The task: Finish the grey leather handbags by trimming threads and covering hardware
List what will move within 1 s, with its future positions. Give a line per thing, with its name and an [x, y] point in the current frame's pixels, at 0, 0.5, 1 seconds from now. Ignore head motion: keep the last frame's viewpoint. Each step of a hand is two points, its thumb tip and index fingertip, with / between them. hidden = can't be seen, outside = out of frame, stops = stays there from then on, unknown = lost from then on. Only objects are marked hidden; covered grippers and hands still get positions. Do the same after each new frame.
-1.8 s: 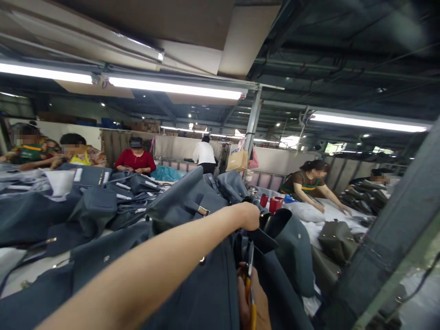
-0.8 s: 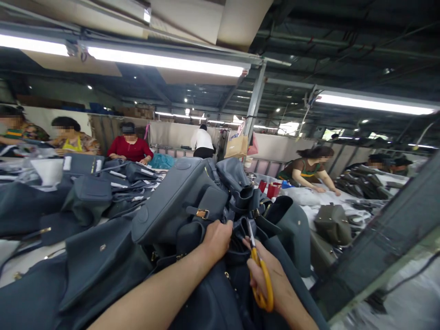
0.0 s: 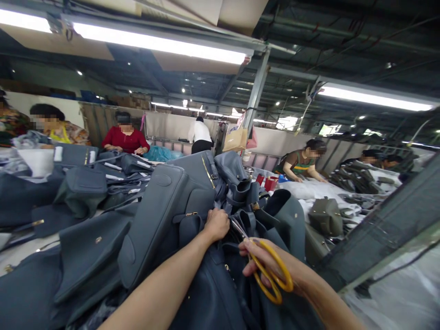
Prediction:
grey leather backpack with gold zipper: [167, 215] [155, 217] [150, 216]
left hand: [228, 219]/[228, 226] [221, 232]/[223, 239] [225, 231]/[232, 233]
right hand: [243, 238]/[242, 252] [246, 226]/[238, 247] [242, 228]/[237, 250]

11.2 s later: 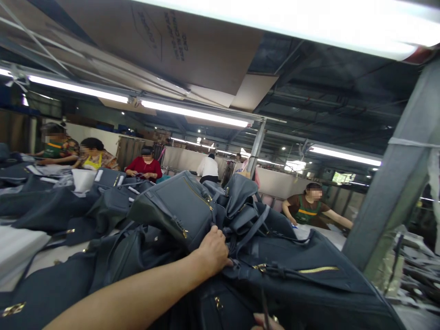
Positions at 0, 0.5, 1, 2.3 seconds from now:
yellow-handled scissors: hidden [250, 251] [258, 268] [259, 283]
left hand: [234, 263]/[224, 253] [221, 232]/[219, 236] [229, 237]/[224, 236] [225, 212]/[221, 222]

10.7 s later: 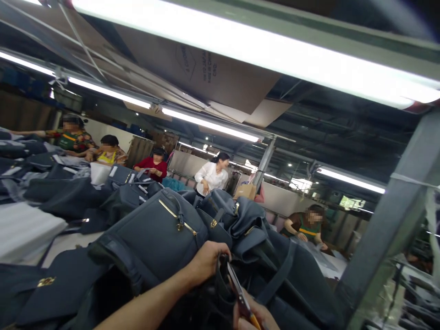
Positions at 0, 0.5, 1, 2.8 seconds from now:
yellow-handled scissors: hidden [261, 324] [266, 309] hidden
grey leather strap: [223, 270] [214, 240] [252, 225] [287, 266]
left hand: [225, 261]/[230, 264] [223, 216]/[217, 237] [254, 213]/[244, 231] [230, 256]/[233, 250]

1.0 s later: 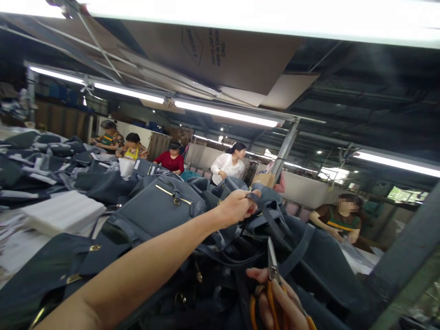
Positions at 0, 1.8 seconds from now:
grey leather strap: [260, 206] [301, 250]
left hand: [262, 194]/[251, 211] [241, 238]/[244, 232]

